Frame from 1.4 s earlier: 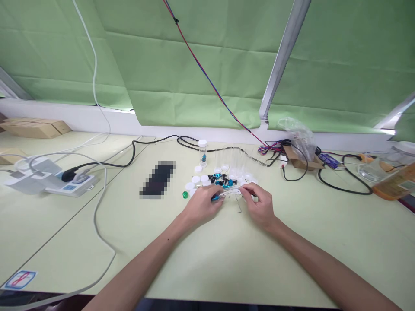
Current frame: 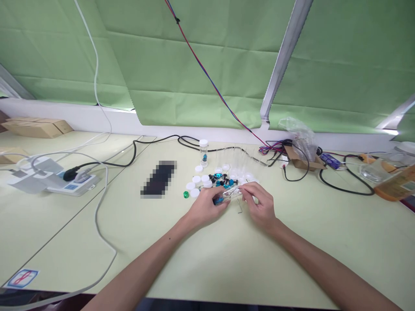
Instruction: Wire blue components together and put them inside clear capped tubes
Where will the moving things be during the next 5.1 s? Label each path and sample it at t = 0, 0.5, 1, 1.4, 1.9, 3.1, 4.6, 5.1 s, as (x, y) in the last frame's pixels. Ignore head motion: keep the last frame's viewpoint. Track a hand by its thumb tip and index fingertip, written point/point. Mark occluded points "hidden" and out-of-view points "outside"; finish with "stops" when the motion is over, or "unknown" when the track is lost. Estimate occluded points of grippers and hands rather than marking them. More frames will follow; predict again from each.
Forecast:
clear plastic tube: (222, 197) (222, 193) (228, 201) (233, 196) (234, 198) (232, 196) (233, 200) (233, 200)
blue component with white wires: (220, 200) (220, 198) (225, 205) (231, 199) (233, 199) (231, 199) (236, 202) (235, 202)
left hand: (226, 201)/(225, 203) (231, 198)/(228, 195) (237, 210)/(236, 193) (231, 204)/(233, 193) (214, 193)/(210, 194) (215, 191)/(205, 196) (215, 175)/(219, 188) (216, 176)/(219, 187)
right hand: (244, 191)/(238, 190) (241, 194)/(239, 183) (231, 202)/(230, 195) (236, 197)/(236, 189) (236, 197)/(237, 188) (228, 203)/(229, 196) (229, 205)/(228, 193) (229, 205)/(227, 193)

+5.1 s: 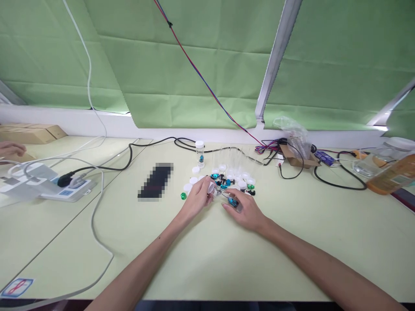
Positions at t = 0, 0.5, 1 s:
left hand: (212, 177)/(216, 188) (214, 179)/(213, 191) (218, 184)/(216, 192)

